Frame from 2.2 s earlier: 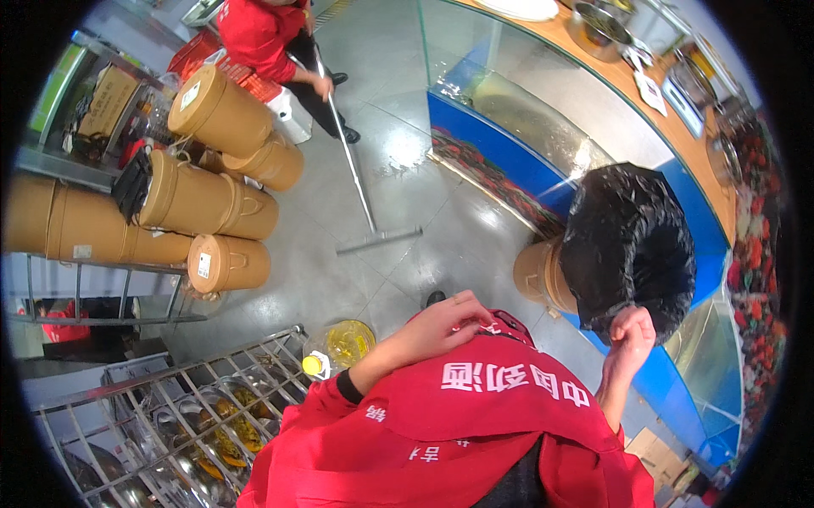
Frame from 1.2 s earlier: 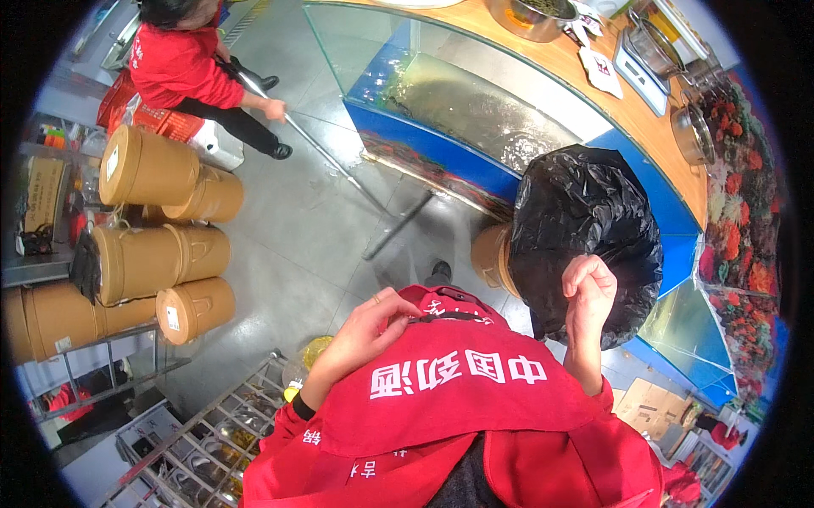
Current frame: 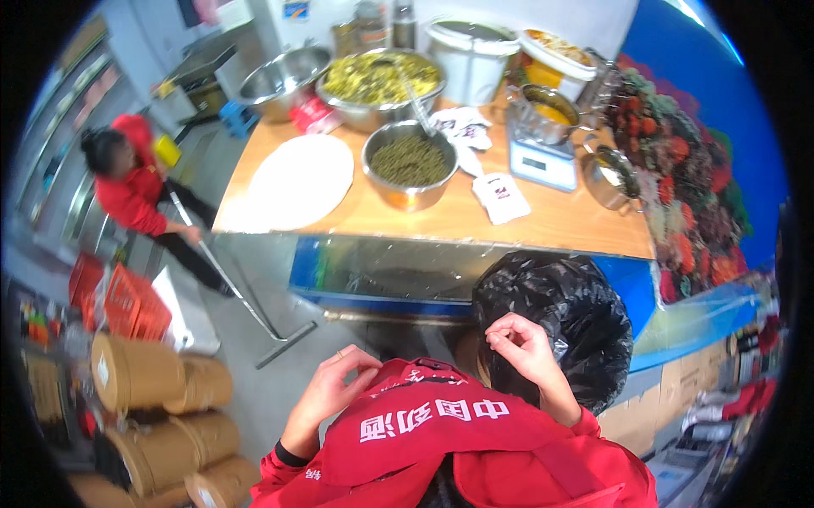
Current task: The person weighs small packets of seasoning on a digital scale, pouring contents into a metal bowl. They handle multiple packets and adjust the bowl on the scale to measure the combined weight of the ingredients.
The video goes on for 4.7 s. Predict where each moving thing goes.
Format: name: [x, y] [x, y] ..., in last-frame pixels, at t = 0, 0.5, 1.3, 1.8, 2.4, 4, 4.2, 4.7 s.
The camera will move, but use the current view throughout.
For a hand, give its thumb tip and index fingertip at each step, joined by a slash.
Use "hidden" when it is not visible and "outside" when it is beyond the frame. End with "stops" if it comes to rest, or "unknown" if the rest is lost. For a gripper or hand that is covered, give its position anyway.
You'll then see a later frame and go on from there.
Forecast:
left hand: [374, 371]/[380, 363] [387, 207]/[367, 177] [532, 245]/[532, 247] [524, 243]/[530, 246] [518, 245]/[525, 250] [514, 250]/[518, 249] [514, 251]/[517, 250] [522, 249]/[521, 250]
right hand: [494, 338]/[492, 331] [560, 274]/[554, 269] [546, 175]/[543, 169] [417, 179]/[407, 170] [457, 130]/[439, 110] [579, 74]/[576, 74] [580, 75]/[575, 75] [523, 107]/[520, 107]

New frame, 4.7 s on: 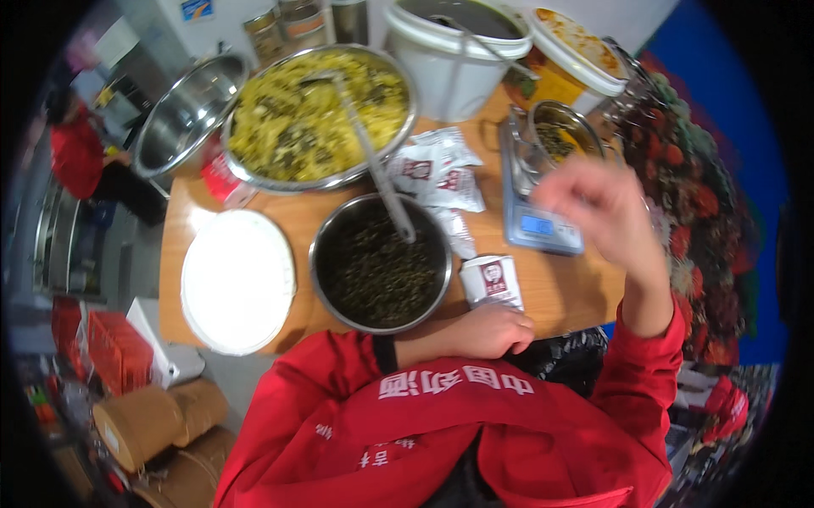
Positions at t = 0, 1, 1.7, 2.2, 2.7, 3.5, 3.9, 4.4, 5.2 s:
white seasoning packet with red logo: [492, 282] [492, 282] [492, 282] [492, 282] [492, 282] [492, 282] [492, 282] [503, 284] [575, 318]
left hand: [512, 347]/[510, 349] [504, 344]/[506, 347] [501, 346]/[505, 348] [503, 346]/[505, 350] [503, 348]/[505, 350] [503, 342]/[505, 348] [500, 349]/[503, 356] [502, 345]/[509, 352] [553, 325]/[545, 315]
right hand: [550, 201]/[544, 194] [389, 274]/[388, 267] [622, 148]/[623, 136] [635, 206]/[637, 198] [630, 209]/[628, 201] [597, 250]/[595, 235] [583, 252]/[578, 245] [514, 274]/[513, 274] [587, 253]/[586, 237]

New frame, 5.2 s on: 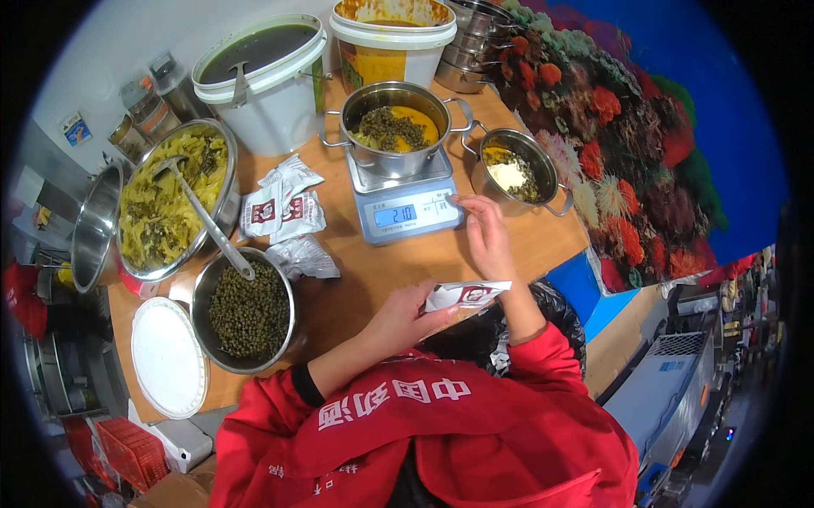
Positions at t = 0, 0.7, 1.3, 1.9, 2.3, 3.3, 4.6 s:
white seasoning packet with red logo: [467, 296] [446, 291] [444, 228] [487, 84] [436, 94] [422, 76] [404, 80]
left hand: [449, 310]/[443, 301] [434, 307]/[431, 301] [434, 267]/[429, 248] [407, 279]/[414, 271] [412, 295]/[422, 286] [406, 401]/[429, 385] [378, 79]/[375, 84]
right hand: [473, 219]/[464, 204] [464, 229]/[451, 213] [446, 251]/[431, 256] [511, 93]/[498, 96] [454, 89]/[459, 96] [438, 67]/[449, 73] [426, 73]/[429, 81]

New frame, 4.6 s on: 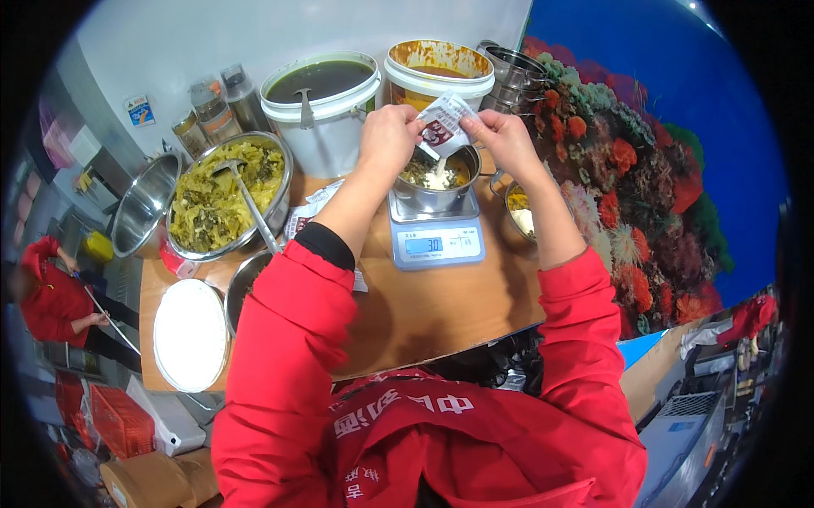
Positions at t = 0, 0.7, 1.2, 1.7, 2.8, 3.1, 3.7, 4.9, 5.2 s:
white seasoning packet with red logo: [444, 126] [451, 112] [456, 124] [452, 128] [462, 130] [462, 128] [469, 124] [473, 125] [476, 119]
left hand: [421, 123]/[419, 127] [461, 235]/[467, 205] [428, 330]/[436, 320] [432, 323]/[437, 316] [428, 327]/[439, 321] stops
right hand: [462, 121]/[465, 128] [470, 116]/[468, 124] [477, 121]/[477, 130] [485, 123]/[482, 136] [484, 133]/[482, 144] [482, 132]/[484, 141] [483, 130]/[486, 137] [498, 128]/[492, 137] [491, 126]/[488, 133]

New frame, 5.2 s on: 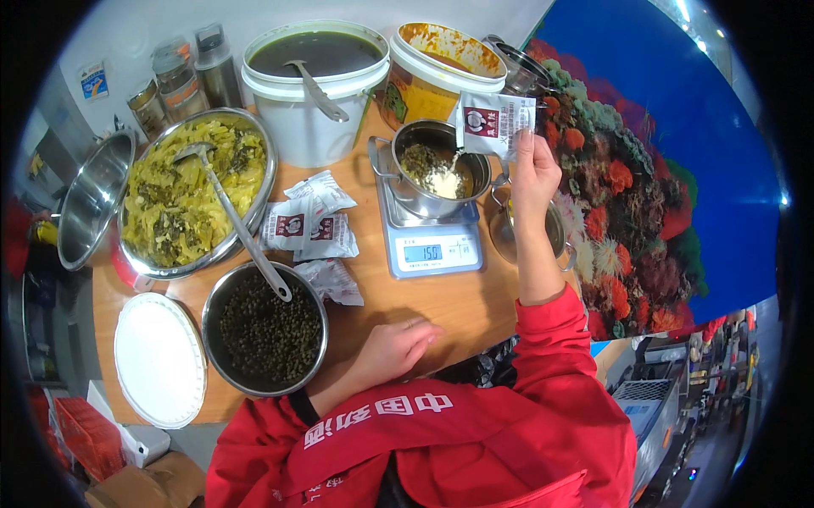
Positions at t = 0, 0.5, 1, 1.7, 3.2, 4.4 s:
white seasoning packet with red logo: [495, 124] [513, 111] [472, 124] [461, 128] [455, 132] [609, 240]
left hand: [428, 342]/[437, 334] [431, 340]/[439, 332] [445, 325]/[456, 311] [428, 133]/[423, 125] [422, 181]/[403, 155] [414, 327]/[429, 320]
right hand: [512, 136]/[503, 140] [546, 123]/[529, 121] [500, 124]/[493, 133] [484, 133]/[477, 131] [494, 137]/[490, 137] [613, 272]/[601, 258]

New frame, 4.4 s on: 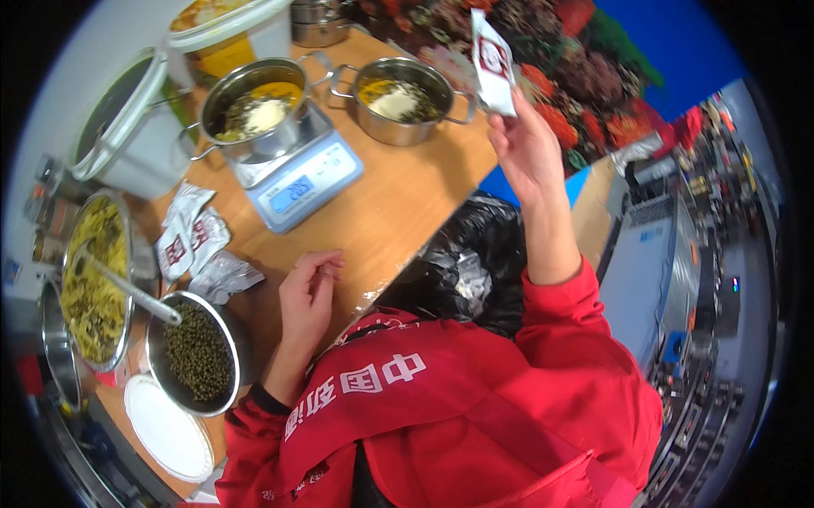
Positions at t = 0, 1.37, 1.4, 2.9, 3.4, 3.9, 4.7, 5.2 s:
white seasoning packet with red logo: [174, 251] [175, 255] [176, 254] [338, 272] [340, 274] [336, 284] [321, 276] [352, 296]
left hand: [327, 270]/[336, 255] [342, 265]/[345, 255] [342, 265]/[344, 254] [331, 259]/[327, 251] [342, 270]/[335, 266] [354, 267]/[348, 270] [333, 268]/[328, 273] [347, 280]/[341, 284]
right hand: [519, 95]/[496, 87] [201, 241]/[190, 238] [200, 239]/[191, 238] [345, 243]/[345, 240] [347, 243]/[349, 244] [337, 260]/[347, 253] [320, 251]/[329, 258] [352, 267]/[354, 259]

